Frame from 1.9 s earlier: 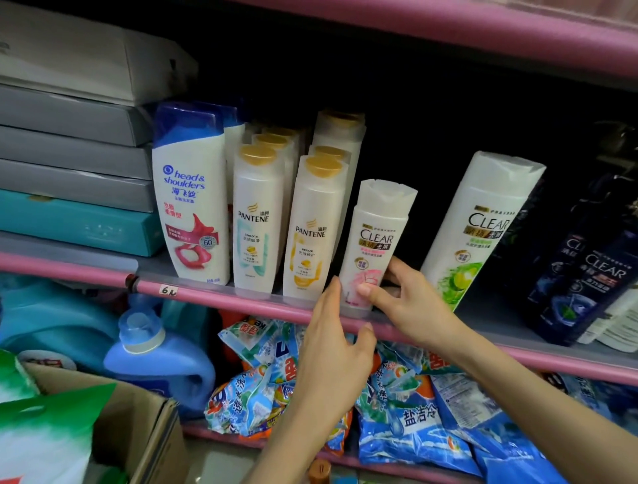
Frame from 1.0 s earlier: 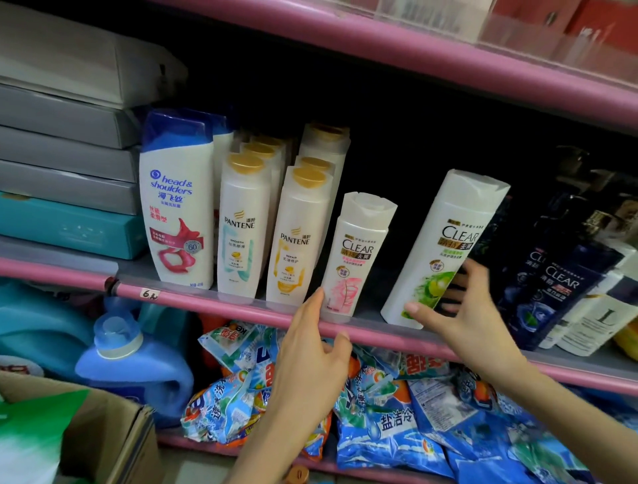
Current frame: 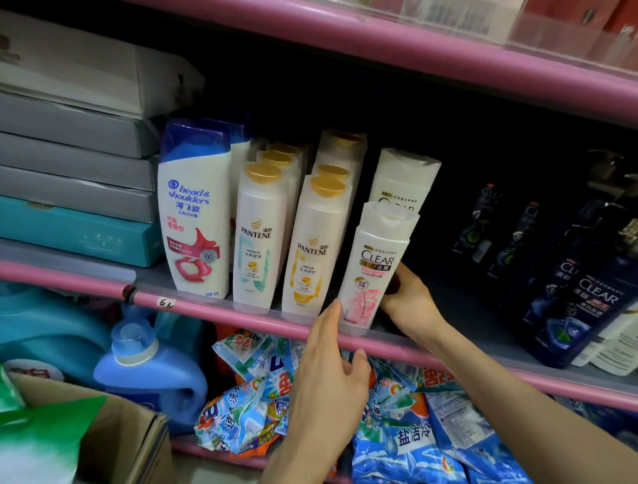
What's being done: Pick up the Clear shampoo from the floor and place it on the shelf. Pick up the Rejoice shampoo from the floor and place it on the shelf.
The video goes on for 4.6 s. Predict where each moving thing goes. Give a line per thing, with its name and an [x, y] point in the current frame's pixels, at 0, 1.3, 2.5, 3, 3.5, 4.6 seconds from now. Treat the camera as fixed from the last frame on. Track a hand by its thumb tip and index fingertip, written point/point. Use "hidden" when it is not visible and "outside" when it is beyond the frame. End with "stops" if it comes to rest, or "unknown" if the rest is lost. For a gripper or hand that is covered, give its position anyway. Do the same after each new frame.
left hand: [362, 344]/[336, 291] [365, 350]/[335, 292] [356, 349]/[335, 294] [337, 394]/[344, 379] outside outside
right hand: [360, 292]/[368, 266] [386, 172]/[373, 191] [366, 292]/[361, 254] [388, 362]/[398, 347] outside outside

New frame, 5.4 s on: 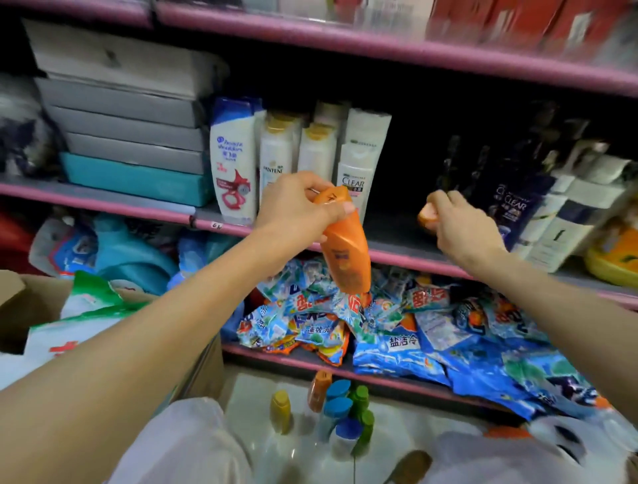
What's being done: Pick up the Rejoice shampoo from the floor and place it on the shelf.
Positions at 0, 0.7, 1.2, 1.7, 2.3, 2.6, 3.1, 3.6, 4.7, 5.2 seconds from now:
orange Rejoice shampoo bottle: [345, 245] [410, 249] [417, 221] [388, 189] [386, 192] [386, 191] [387, 178] [405, 158] [413, 159] [413, 159]
orange Rejoice shampoo bottle: [429, 217] [439, 225] [439, 225] [439, 225] [439, 225] [439, 225] [439, 225] [439, 225] [444, 229] [438, 200]
left hand: [353, 204]/[340, 190] [415, 205]/[417, 181] [415, 208]/[392, 163] [392, 259]/[369, 226] [389, 252]/[372, 221] [389, 254]/[371, 222] [409, 240]/[380, 215] [407, 204]/[377, 187] [453, 241]/[431, 231] [437, 195]/[429, 185]
right hand: [442, 225]/[436, 201] [371, 274]/[380, 251] [390, 251]/[397, 228] [386, 220]/[392, 200] [395, 235]/[391, 220] [392, 234]/[389, 219] [387, 206]/[397, 184] [389, 188]/[398, 170] [423, 217]/[421, 200] [421, 221]/[423, 203]

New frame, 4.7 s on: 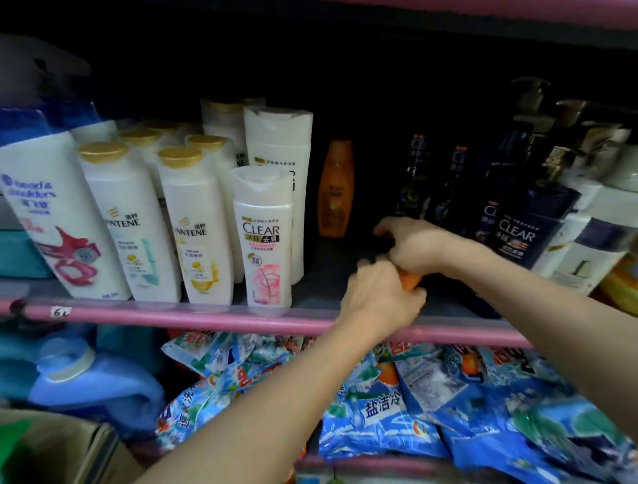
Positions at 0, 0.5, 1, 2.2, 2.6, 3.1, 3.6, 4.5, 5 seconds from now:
orange Rejoice shampoo bottle: [408, 278] [391, 247] [385, 240] [337, 193] [335, 194] [335, 193] [335, 193] [331, 201] [331, 201]
left hand: [422, 286]/[391, 269] [390, 229]/[377, 212] [386, 212]/[401, 160] [321, 223]/[314, 221] [333, 236]/[320, 222] [333, 238]/[319, 222] [335, 235]/[321, 223] outside outside
right hand: [377, 250]/[373, 224] [374, 264]/[374, 235] [368, 241]/[362, 230] [329, 229]/[344, 214] [330, 236]/[342, 221] [329, 235]/[342, 218] [331, 234]/[345, 218] [319, 458]/[317, 443] outside/[279, 473]

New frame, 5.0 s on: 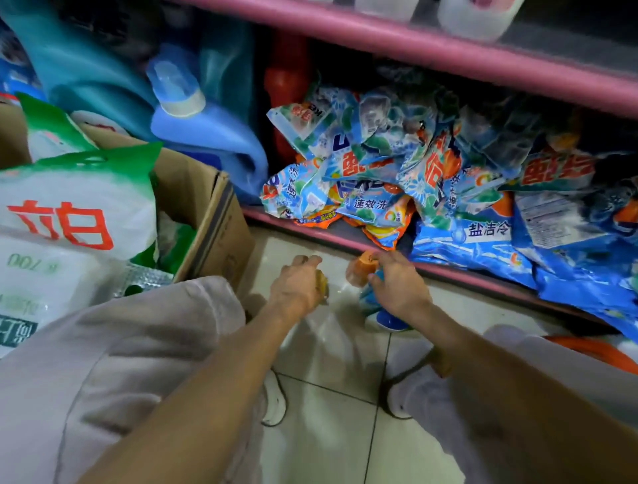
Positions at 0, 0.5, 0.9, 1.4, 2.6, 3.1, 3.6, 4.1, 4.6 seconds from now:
orange Rejoice shampoo bottle: [361, 268] [353, 274] [368, 256] [498, 243] outside stops
yellow Rejoice shampoo bottle: [320, 285] [306, 286] [295, 287] [441, 175] hidden hidden hidden outside outside
left hand: [320, 286]/[320, 257] [305, 283]/[315, 267] [293, 269]/[285, 251] [343, 52]/[321, 113] unknown
right hand: [373, 274]/[373, 256] [363, 264]/[360, 245] [379, 237]/[389, 228] [625, 219]/[600, 227] unknown

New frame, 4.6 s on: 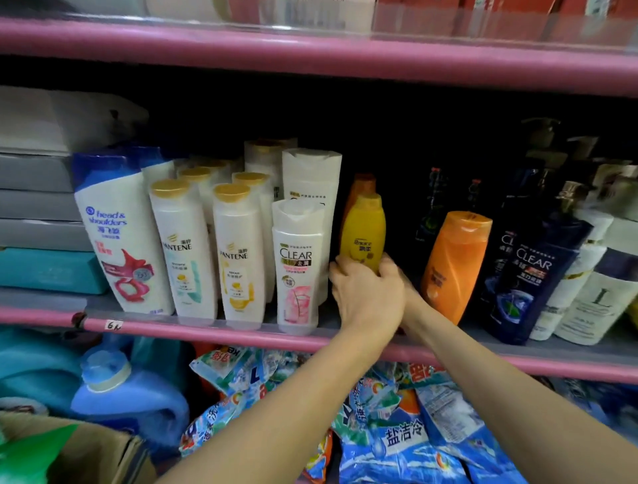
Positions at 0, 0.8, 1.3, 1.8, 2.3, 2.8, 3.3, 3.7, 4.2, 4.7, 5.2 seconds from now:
orange Rejoice shampoo bottle: [455, 265] [455, 265] [455, 265] [455, 265] [457, 270] [409, 305] [412, 320] [403, 260] [367, 249] [362, 242] [361, 240]
yellow Rejoice shampoo bottle: [363, 236] [366, 231] [364, 227] [357, 221] stops
left hand: [384, 255]/[350, 253] [374, 258]/[339, 249] [369, 255]/[337, 248] [400, 255]/[406, 258] [445, 268]/[457, 288] [436, 249]/[411, 153] [437, 249]/[445, 191] [410, 284]/[393, 265] [371, 276]/[362, 270] [363, 272]/[358, 277] [358, 272]/[348, 272]
right hand: [372, 260]/[357, 264] [365, 269]/[370, 260] [359, 271]/[365, 258] [388, 322]/[392, 272] [424, 298]/[445, 298] [377, 326]/[394, 334] [379, 334]/[397, 346] [394, 287]/[398, 276] [360, 291]/[372, 278] [361, 279]/[368, 281] [358, 278]/[368, 279]

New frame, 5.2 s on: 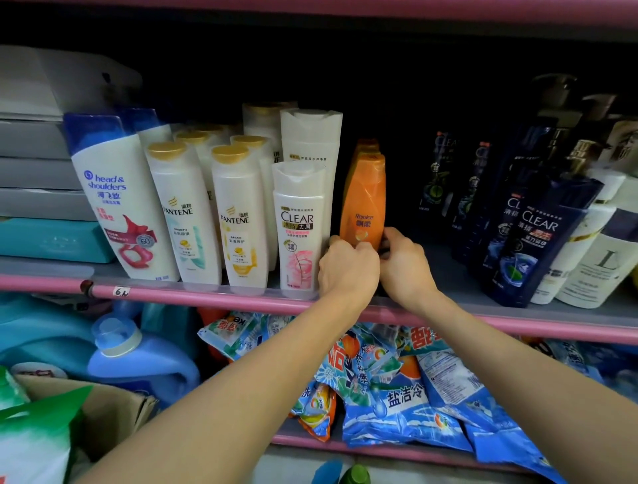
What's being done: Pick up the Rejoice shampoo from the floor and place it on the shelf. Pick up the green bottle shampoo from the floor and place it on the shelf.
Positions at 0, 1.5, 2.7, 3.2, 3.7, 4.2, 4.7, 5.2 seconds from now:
green shampoo bottle: hidden outside outside outside outside outside outside [343, 451]
green shampoo bottle: [356, 475] [356, 475] [351, 481] outside outside [492, 321] [460, 306] [460, 306]
left hand: [361, 238]/[351, 239] outside outside [314, 473]/outside [326, 388]/[322, 403] [356, 281]/[350, 299] [377, 296]/[363, 291] [423, 319]/[344, 219]
right hand: [361, 245]/[370, 246] outside outside/[346, 460] outside [450, 452]/[456, 463] [546, 321]/[530, 341] [380, 348]/[370, 333] [299, 472]/[301, 430]

